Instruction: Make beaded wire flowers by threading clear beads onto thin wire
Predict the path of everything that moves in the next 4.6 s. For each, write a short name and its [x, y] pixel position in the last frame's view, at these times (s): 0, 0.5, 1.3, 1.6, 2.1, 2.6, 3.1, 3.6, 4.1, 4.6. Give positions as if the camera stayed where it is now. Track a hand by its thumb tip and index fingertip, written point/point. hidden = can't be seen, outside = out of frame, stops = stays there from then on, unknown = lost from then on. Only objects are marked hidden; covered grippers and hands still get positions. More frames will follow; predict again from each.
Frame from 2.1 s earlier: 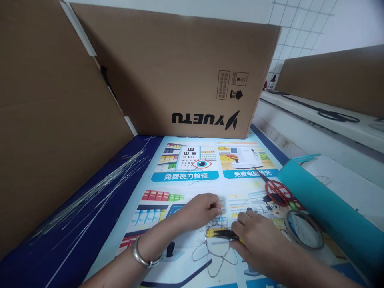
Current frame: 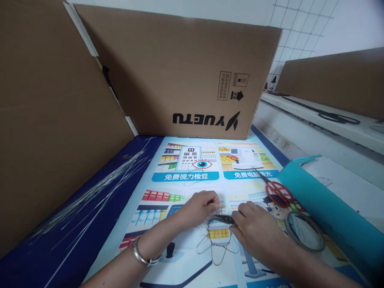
yellow-handled needle-nose pliers: [235, 222] [235, 220] [237, 218] [239, 218] [243, 209] [237, 221] stops
left hand: [217, 205]/[216, 209] [217, 204]/[217, 209] [217, 205]/[216, 210] [219, 205]/[216, 210] [218, 205]/[216, 210] [217, 206]/[217, 211] [217, 208]/[220, 213] stops
right hand: [235, 224]/[236, 224] [235, 224]/[236, 222] [236, 222]/[237, 219] [238, 222]/[240, 219] [243, 212]/[244, 211] [237, 223]/[239, 223] stops

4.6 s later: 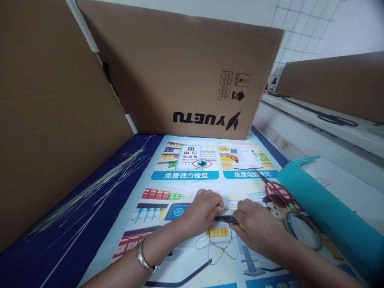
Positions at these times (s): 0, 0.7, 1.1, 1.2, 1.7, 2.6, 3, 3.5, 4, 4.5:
yellow-handled needle-nose pliers: [235, 221] [235, 221] [236, 221] [236, 222] [248, 214] [236, 218] stops
left hand: [219, 206]/[220, 213] [220, 207]/[220, 215] [220, 206]/[221, 214] [219, 206]/[221, 214] [221, 207]/[221, 213] [224, 208]/[223, 218] stops
right hand: [235, 223]/[237, 223] [234, 222]/[238, 223] [233, 222]/[237, 223] [233, 225]/[237, 222] [244, 217]/[246, 214] [239, 220]/[240, 220] stops

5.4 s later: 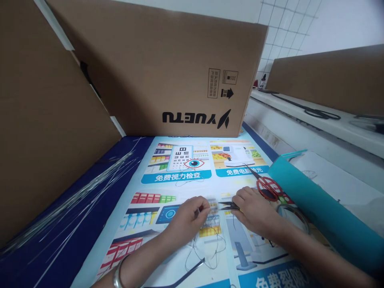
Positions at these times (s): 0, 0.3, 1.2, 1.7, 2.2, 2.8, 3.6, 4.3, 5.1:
thin wire flower with looped petals: [205, 240] [206, 241] [209, 247] stops
left hand: [207, 208]/[207, 214] [204, 209]/[205, 215] [206, 214]/[207, 219] [208, 215]/[210, 221] [208, 215]/[210, 221] [208, 218]/[213, 222] [210, 219]/[212, 224] [210, 219]/[212, 225] [208, 220]/[209, 226]
right hand: [233, 210]/[235, 206] [232, 210]/[232, 204] [228, 248]/[222, 248] [228, 246]/[222, 246] [228, 247]/[221, 246] [228, 245]/[220, 246] [228, 243]/[220, 246] [226, 255]/[226, 256] [222, 235]/[226, 235]

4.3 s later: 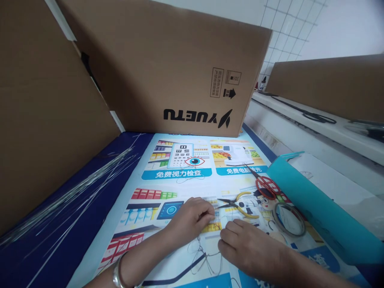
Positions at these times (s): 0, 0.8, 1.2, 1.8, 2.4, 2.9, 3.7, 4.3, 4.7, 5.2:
right hand: [227, 250]/[227, 251] [222, 231]/[226, 231] [225, 231]/[226, 231] [225, 233]/[224, 234] [226, 228]/[224, 228] [225, 231]/[223, 230] stops

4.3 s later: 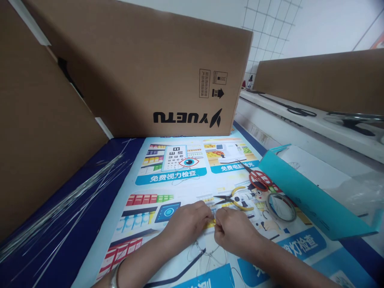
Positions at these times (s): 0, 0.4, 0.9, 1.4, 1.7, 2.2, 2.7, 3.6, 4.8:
yellow-handled needle-nose pliers: [233, 199] [233, 199] [233, 199] [233, 199] [233, 198] [237, 199] [239, 197] [234, 219] [230, 215]
left hand: [204, 217]/[210, 221] [205, 217]/[211, 222] [206, 215]/[212, 220] [206, 214]/[212, 218] [206, 214]/[211, 218] [204, 212]/[212, 215] [205, 212]/[213, 213] [203, 211]/[212, 210] [205, 215]/[216, 217]
right hand: [222, 226]/[220, 226] [221, 225]/[220, 225] [222, 225]/[221, 227] [228, 211]/[227, 211] [235, 204]/[231, 190] [238, 202]/[236, 198] [243, 198]/[237, 194] [234, 221]/[232, 220] [231, 218]/[230, 217]

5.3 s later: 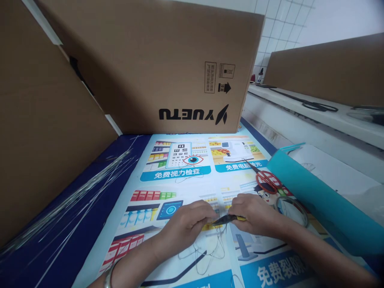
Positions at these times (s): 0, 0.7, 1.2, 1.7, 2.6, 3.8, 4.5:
yellow-handled needle-nose pliers: [233, 218] [233, 218] [233, 218] [237, 212] [227, 273] [233, 255] [244, 198]
left hand: [206, 216]/[218, 221] [208, 217]/[218, 222] [207, 217]/[218, 222] [208, 215]/[217, 218] [206, 215]/[213, 218] [206, 224]/[215, 228] [203, 221]/[214, 221]
right hand: [235, 220]/[234, 220] [235, 220]/[235, 220] [235, 220]/[235, 220] [237, 215]/[239, 215] [227, 279]/[216, 264] [235, 261]/[223, 255] [240, 201]/[236, 190]

